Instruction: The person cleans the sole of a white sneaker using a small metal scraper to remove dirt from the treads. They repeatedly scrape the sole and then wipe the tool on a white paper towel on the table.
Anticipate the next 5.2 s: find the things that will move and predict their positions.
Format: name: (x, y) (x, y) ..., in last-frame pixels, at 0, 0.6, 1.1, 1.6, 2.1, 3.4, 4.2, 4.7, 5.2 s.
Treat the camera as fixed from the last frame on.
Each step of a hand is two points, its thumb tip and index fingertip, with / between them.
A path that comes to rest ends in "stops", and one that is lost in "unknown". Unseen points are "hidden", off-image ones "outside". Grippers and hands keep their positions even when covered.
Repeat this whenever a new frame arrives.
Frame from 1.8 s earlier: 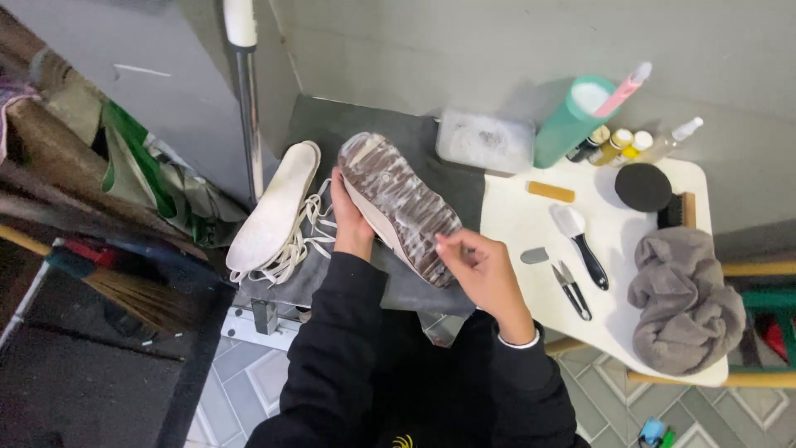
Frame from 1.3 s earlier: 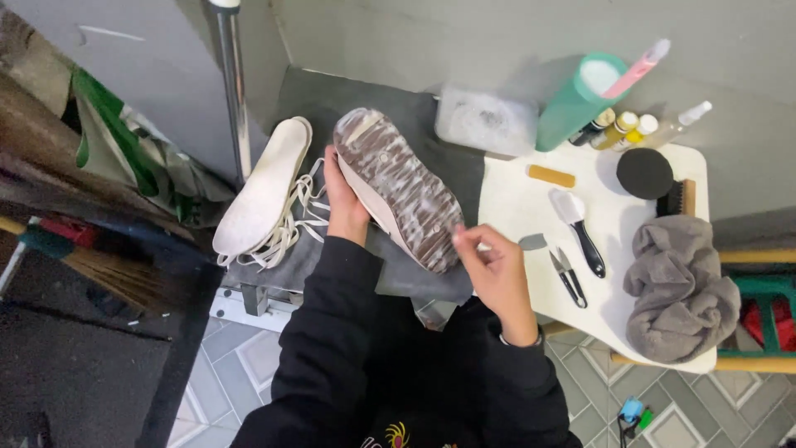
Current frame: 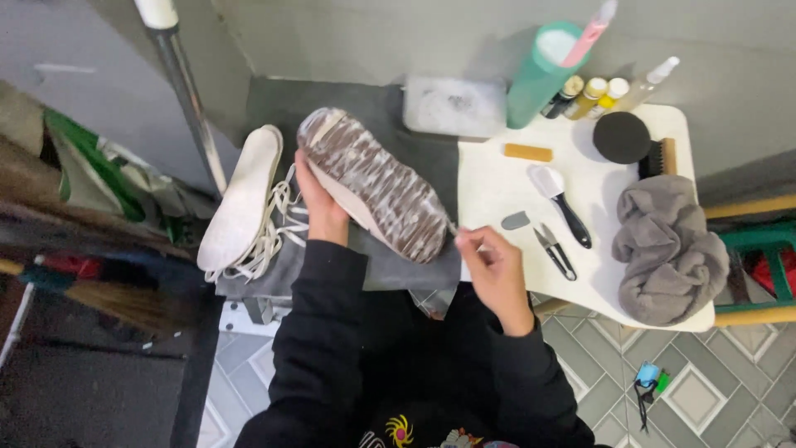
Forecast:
small white toothbrush: (454, 230) (450, 239) (449, 222) (414, 243) (439, 201) (406, 181) (362, 185) (363, 128) (347, 120)
left hand: (306, 141)/(331, 130) (310, 140)/(332, 130) (310, 141)/(332, 133) (311, 142)/(332, 133) (316, 144)/(332, 134) (319, 146)/(335, 137) (326, 147)/(341, 139) (327, 147)/(345, 141) (327, 149)/(345, 145)
right hand: (451, 246)/(451, 253) (453, 244)/(451, 250) (444, 236)/(442, 244) (420, 248)/(420, 251) (435, 218)/(434, 222) (407, 194)/(408, 203) (372, 192)/(375, 199) (360, 150)/(364, 162) (353, 134)/(354, 138)

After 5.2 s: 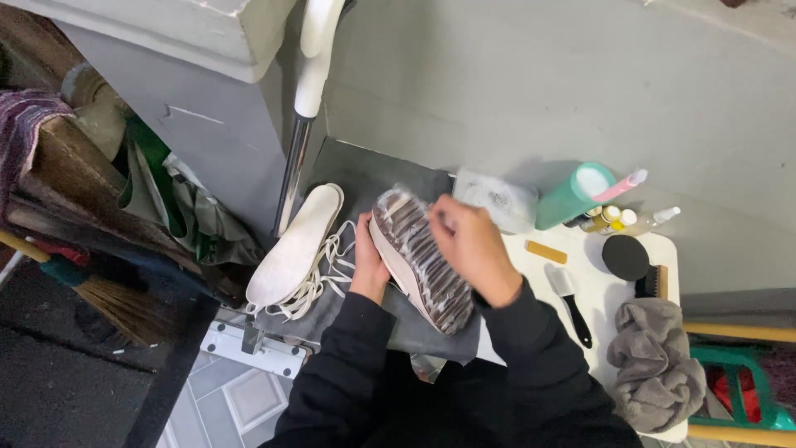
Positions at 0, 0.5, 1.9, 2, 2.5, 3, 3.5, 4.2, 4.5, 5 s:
small white toothbrush: (428, 209) (408, 213) (429, 258) (425, 268) (457, 252) (453, 269) (439, 294) (461, 294) (483, 284) (484, 293)
right hand: (430, 221)/(430, 224) (423, 216)/(420, 222) (432, 269)/(431, 272) (430, 272)/(429, 274) (452, 267)/(450, 270) (451, 283)/(447, 286) (445, 304)/(445, 306) (462, 305)/(459, 311) (481, 296)/(479, 302) (484, 306)/(480, 311)

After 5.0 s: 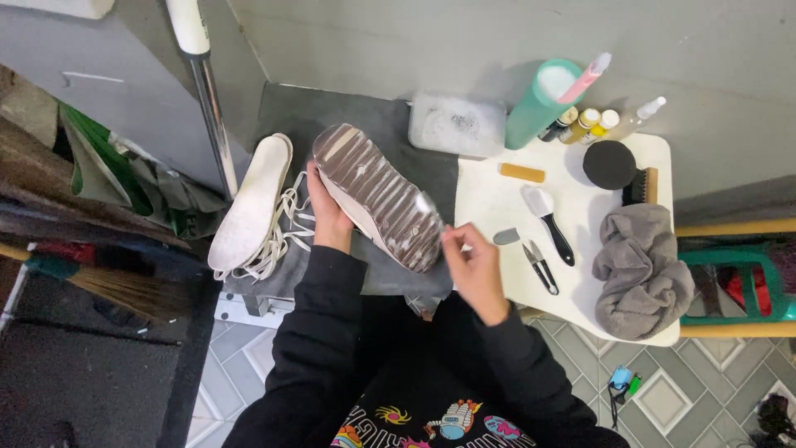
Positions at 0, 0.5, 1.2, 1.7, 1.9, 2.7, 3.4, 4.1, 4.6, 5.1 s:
small white toothbrush: (443, 227) (438, 254) (449, 267) (463, 261) (437, 300) (446, 295) (450, 291) (438, 287) (434, 278) (452, 241)
right hand: (444, 240)/(441, 246) (441, 264)/(439, 270) (452, 279)/(450, 290) (460, 279)/(456, 288) (442, 307)/(443, 316) (451, 307)/(450, 316) (453, 298)/(452, 307) (444, 294)/(442, 302) (438, 288)/(439, 300) (455, 253)/(453, 262)

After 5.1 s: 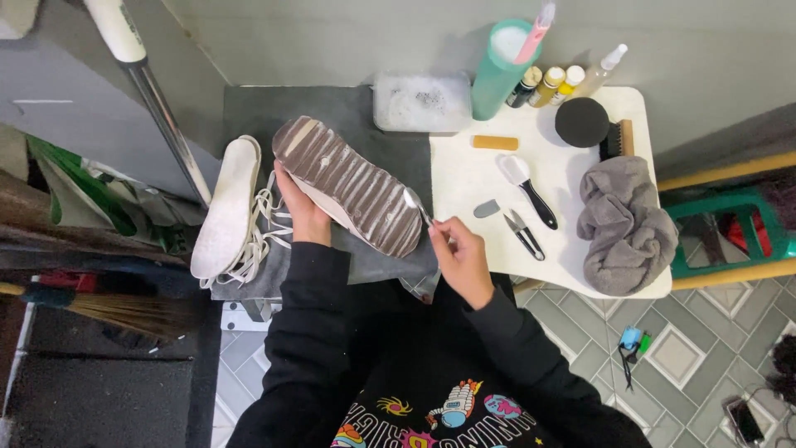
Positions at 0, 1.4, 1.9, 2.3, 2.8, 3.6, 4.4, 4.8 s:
small white toothbrush: (428, 220) (402, 231) (409, 199) (409, 200) (388, 204) (362, 213) (356, 168) (352, 155)
left hand: (284, 149)/(305, 139) (285, 149)/(307, 140) (287, 148)/(309, 139) (290, 147)/(310, 138) (288, 151)/(311, 142) (299, 152)/(314, 144) stops
right hand: (432, 232)/(432, 241) (405, 243)/(404, 250) (410, 214)/(411, 218) (410, 210)/(410, 216) (393, 215)/(392, 221) (363, 220)/(364, 224) (359, 181)/(358, 184) (356, 165)/(357, 171)

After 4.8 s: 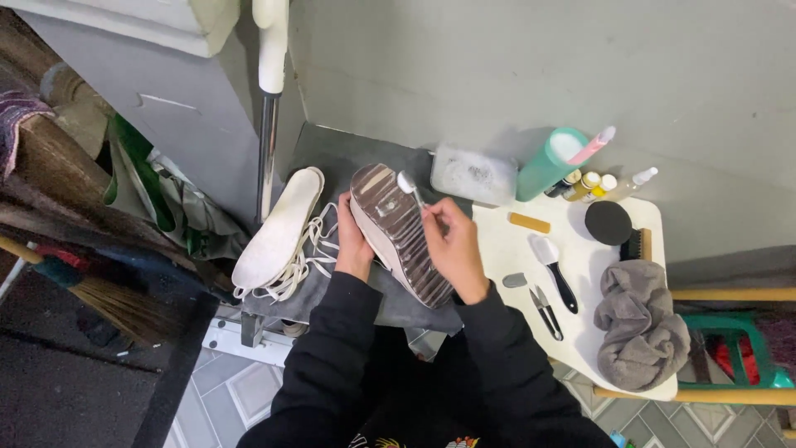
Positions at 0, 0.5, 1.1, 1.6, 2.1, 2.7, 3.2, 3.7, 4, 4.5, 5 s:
small white toothbrush: (422, 205) (405, 201) (426, 190) (429, 261) (436, 261) (447, 232) (432, 224) (420, 211) (413, 206) (411, 184) (431, 214)
right hand: (423, 214)/(422, 220) (405, 211)/(404, 215) (426, 202)/(426, 203) (434, 267)/(433, 273) (440, 272)/(438, 278) (444, 244)/(443, 246) (434, 237)/(432, 242) (421, 224)/(419, 228) (413, 217)/(411, 222) (410, 193)/(410, 199) (432, 223)/(430, 226)

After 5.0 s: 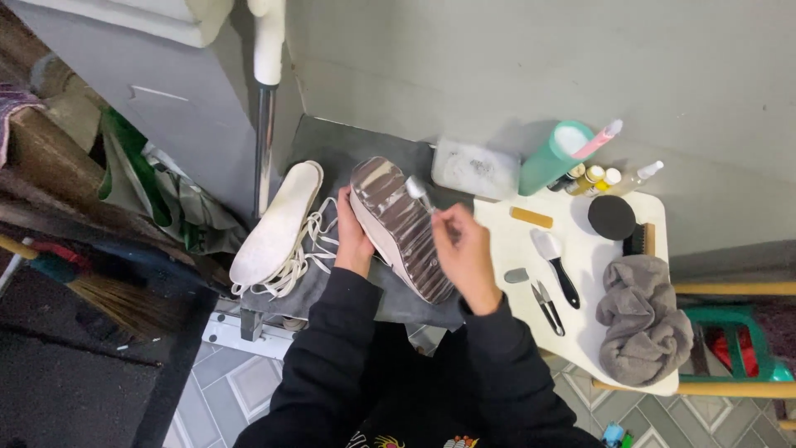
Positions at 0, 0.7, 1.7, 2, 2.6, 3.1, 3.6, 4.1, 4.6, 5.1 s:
small white toothbrush: (432, 210) (411, 235) (425, 272) (447, 263) (439, 294) (462, 278) (501, 214) (524, 216) (509, 235) (515, 283)
left hand: (359, 183)/(374, 180) (358, 182)/(372, 176) (358, 184)/(370, 179) (357, 184)/(370, 179) (357, 182)/(369, 177) (352, 179)/(368, 175) (354, 182)/(368, 176) (357, 184)/(370, 179) (358, 182)/(371, 177) (393, 205)/(384, 191)
right hand: (433, 220)/(431, 223) (417, 243)/(416, 245) (435, 275)/(434, 278) (448, 273)/(447, 280) (448, 297)/(448, 302) (471, 284)/(469, 289) (503, 229)/(503, 221) (526, 231)/(524, 226) (510, 247)/(510, 244) (519, 302)/(513, 298)

